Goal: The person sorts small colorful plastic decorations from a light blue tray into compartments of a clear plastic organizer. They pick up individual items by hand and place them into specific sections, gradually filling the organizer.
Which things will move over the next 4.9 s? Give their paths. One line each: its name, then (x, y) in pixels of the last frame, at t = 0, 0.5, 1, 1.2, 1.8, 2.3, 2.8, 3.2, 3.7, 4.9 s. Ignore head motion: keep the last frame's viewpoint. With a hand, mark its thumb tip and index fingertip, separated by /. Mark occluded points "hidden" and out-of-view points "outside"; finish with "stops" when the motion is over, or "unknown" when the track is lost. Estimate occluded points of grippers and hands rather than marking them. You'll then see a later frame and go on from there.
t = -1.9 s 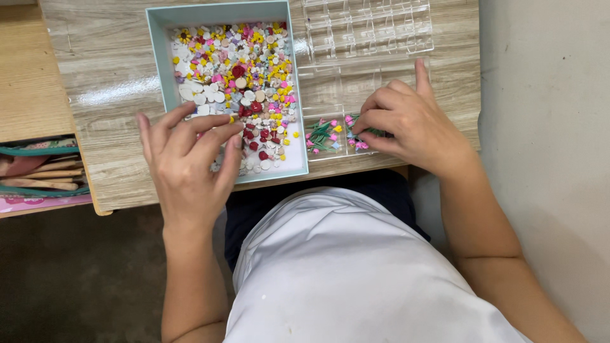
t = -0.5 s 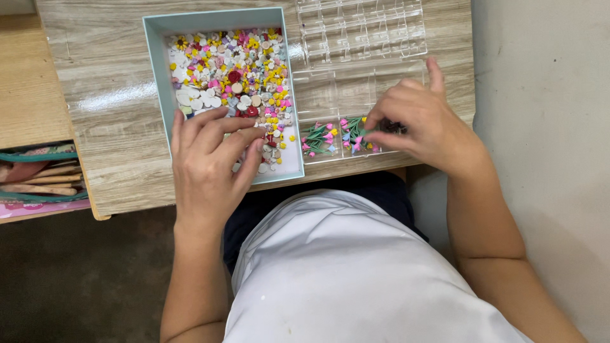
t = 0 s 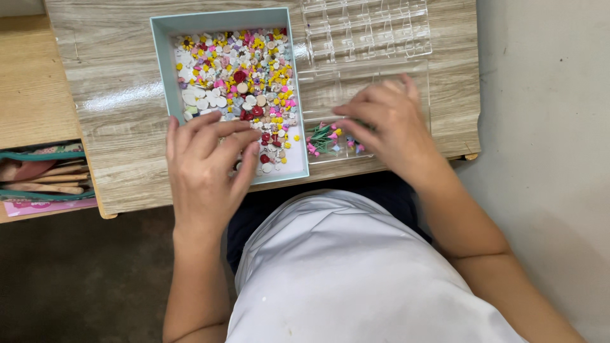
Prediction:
left hand: (255, 142)/(256, 135) (346, 188)/(331, 149) (340, 193)/(324, 143) (330, 177)/(321, 145) (264, 153)/(258, 144) (321, 182)/(314, 155) (327, 170)/(315, 149) (330, 173)/(317, 159) (330, 141)/(326, 134) (271, 132)/(269, 126)
right hand: (336, 129)/(336, 113) (365, 151)/(355, 127) (360, 145)/(352, 131) (358, 147)/(350, 131) (332, 131)/(339, 124) (333, 149)/(329, 137) (381, 128)/(376, 124) (355, 150)/(378, 144) (387, 142)/(397, 143) (369, 132)/(364, 127)

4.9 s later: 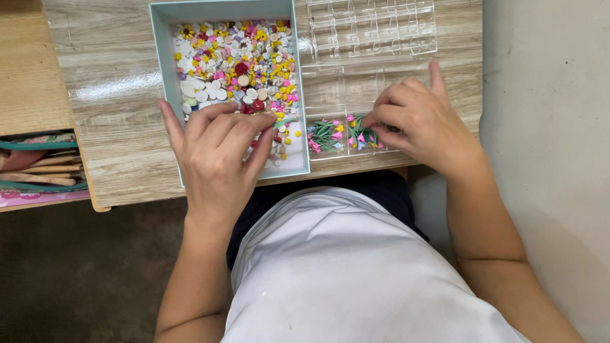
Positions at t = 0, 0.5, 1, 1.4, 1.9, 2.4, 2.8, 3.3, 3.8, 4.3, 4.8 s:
pink tulip with green stem: (279, 124) (290, 130) (286, 128) (283, 120) (281, 113) (278, 116) (289, 114) (330, 104) (319, 107) stops
pink tulip with green stem: hidden hidden (370, 110) (386, 87) (366, 84) (335, 97) (332, 98) (325, 95) (318, 93) stops
pink tulip with green stem: hidden hidden hidden hidden hidden hidden hidden (357, 122) (355, 121) (322, 96) (316, 99)
left hand: (273, 127)/(271, 120) (284, 135)/(284, 128) (281, 131)/(280, 126) (275, 125)/(275, 119) (274, 121)/(272, 115) (271, 124)/(271, 119) (282, 120)/(279, 112) (320, 100)/(316, 105) (284, 96)/(282, 86) (262, 103)/(255, 94) (272, 110)/(268, 97)
right hand: (372, 130)/(366, 124) (370, 133)/(370, 121) (377, 115)/(387, 112) (395, 93)/(400, 93) (374, 91)/(368, 85) (343, 103)/(338, 106) (339, 106)/(333, 89) (378, 116)/(378, 108) (358, 135)/(358, 127) (330, 104)/(333, 96) (365, 123)/(373, 113)

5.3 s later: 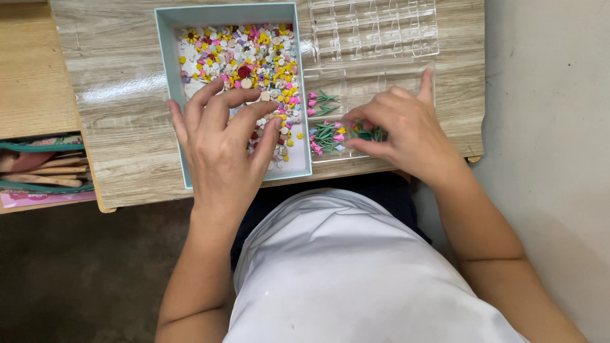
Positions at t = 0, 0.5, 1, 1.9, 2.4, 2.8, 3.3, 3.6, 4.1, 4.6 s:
pale blue tulip with green stem: hidden (353, 123) (355, 123) (321, 101) (318, 107) (318, 107) (318, 107) hidden hidden hidden
yellow tulip with green stem: hidden hidden hidden hidden hidden hidden (356, 114) (332, 102) (317, 99) (317, 99)
left hand: (276, 119)/(272, 109) (272, 123)/(270, 112) (275, 125)/(273, 114) (276, 127)/(276, 114) (287, 128)/(284, 115) (302, 129)/(298, 120) (297, 129)/(294, 118) (291, 129)/(286, 117) (286, 129)/(283, 116) (293, 129)/(290, 120)
right hand: (347, 149)/(350, 123) (354, 145)/(358, 130) (362, 139)/(368, 138) (329, 103)/(331, 99) (363, 95)/(355, 84) (354, 144)/(362, 129) (366, 106)/(369, 101) (341, 85)/(325, 77) (348, 98)/(345, 88) (377, 145)/(371, 143)

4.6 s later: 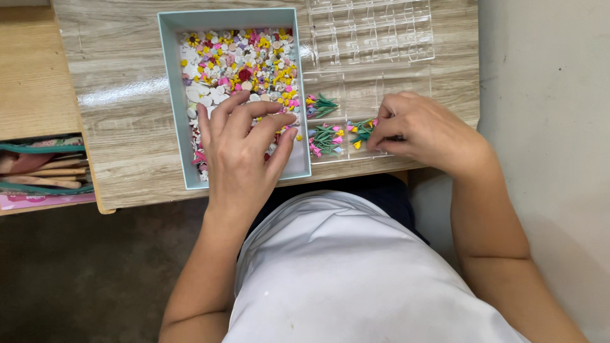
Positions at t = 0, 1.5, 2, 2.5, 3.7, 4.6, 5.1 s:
pink tulip with green stem: (375, 126) (363, 102) (316, 89) (316, 89) (316, 89) hidden hidden
yellow tulip with green stem: hidden hidden (359, 133) (367, 138) (316, 95) stops
left hand: (293, 131)/(290, 122) (285, 132)/(283, 122) (276, 132)/(275, 124) (281, 131)/(280, 122) (280, 133)/(279, 124) (275, 134)/(274, 125) (280, 136)/(279, 126)
right hand: (375, 148)/(369, 145) (381, 98)/(384, 93) (364, 105)/(366, 99) (378, 145)/(386, 135) (372, 136)/(379, 134) (355, 95)/(365, 99) (366, 144)/(384, 131)

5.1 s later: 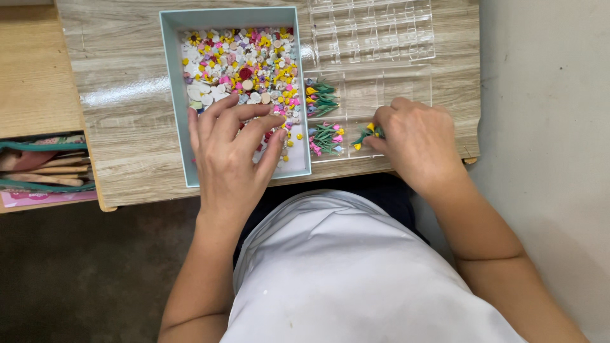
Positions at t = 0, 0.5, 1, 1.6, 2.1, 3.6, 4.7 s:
yellow tulip with green stem: (373, 129) (377, 135) (321, 98) (316, 98) (316, 98) (316, 98) hidden
pink tulip with dark green stem: hidden (370, 141) (370, 141) (368, 139) (346, 126) hidden hidden
pink tulip with dark green stem: hidden hidden hidden hidden hidden (373, 138) (335, 99)
left hand: (281, 132)/(280, 123) (281, 132)/(280, 123) (280, 133)/(279, 124) (281, 130)/(281, 123) (316, 141)/(312, 123) (295, 129)/(292, 121) (292, 130)/(289, 122)
right hand: (367, 142)/(386, 129) (383, 126)/(387, 130) (328, 98)/(334, 96) (369, 142)/(367, 134) (358, 129)/(357, 126) (372, 140)/(380, 135) (336, 101)/(341, 101)

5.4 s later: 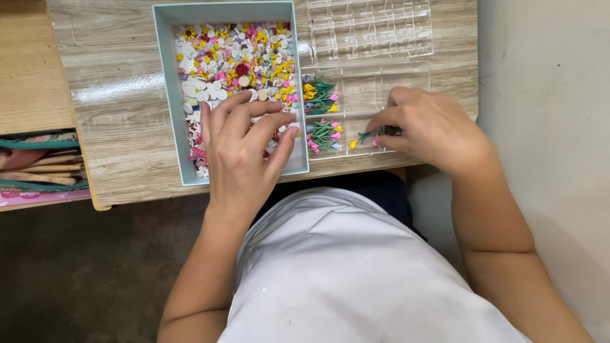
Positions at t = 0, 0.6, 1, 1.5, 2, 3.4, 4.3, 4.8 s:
light blue tray of decorations: (232, 91) (232, 91) (232, 91) (232, 91) (226, 93) (204, 91) stops
yellow tulip with dark green stem: (358, 140) (359, 124) (353, 93) (349, 93) (343, 93) stops
pink tulip with pale green stem: (376, 142) (376, 142) (376, 142) (376, 142) (376, 142) (384, 142) (376, 121) (357, 97)
left hand: (293, 129)/(291, 121) (313, 132)/(312, 121) (353, 105)/(349, 87) (317, 69)/(312, 93) (308, 127)/(301, 114) (336, 153)/(336, 139) (353, 147)/(349, 123) (336, 107)/(326, 109)
right hand: (377, 140)/(372, 129) (373, 126)/(371, 121) (347, 104)/(345, 95) (387, 114)/(384, 109) (388, 122)/(381, 118) (384, 141)/(380, 139) (374, 124)/(374, 118) (364, 106)/(364, 82)

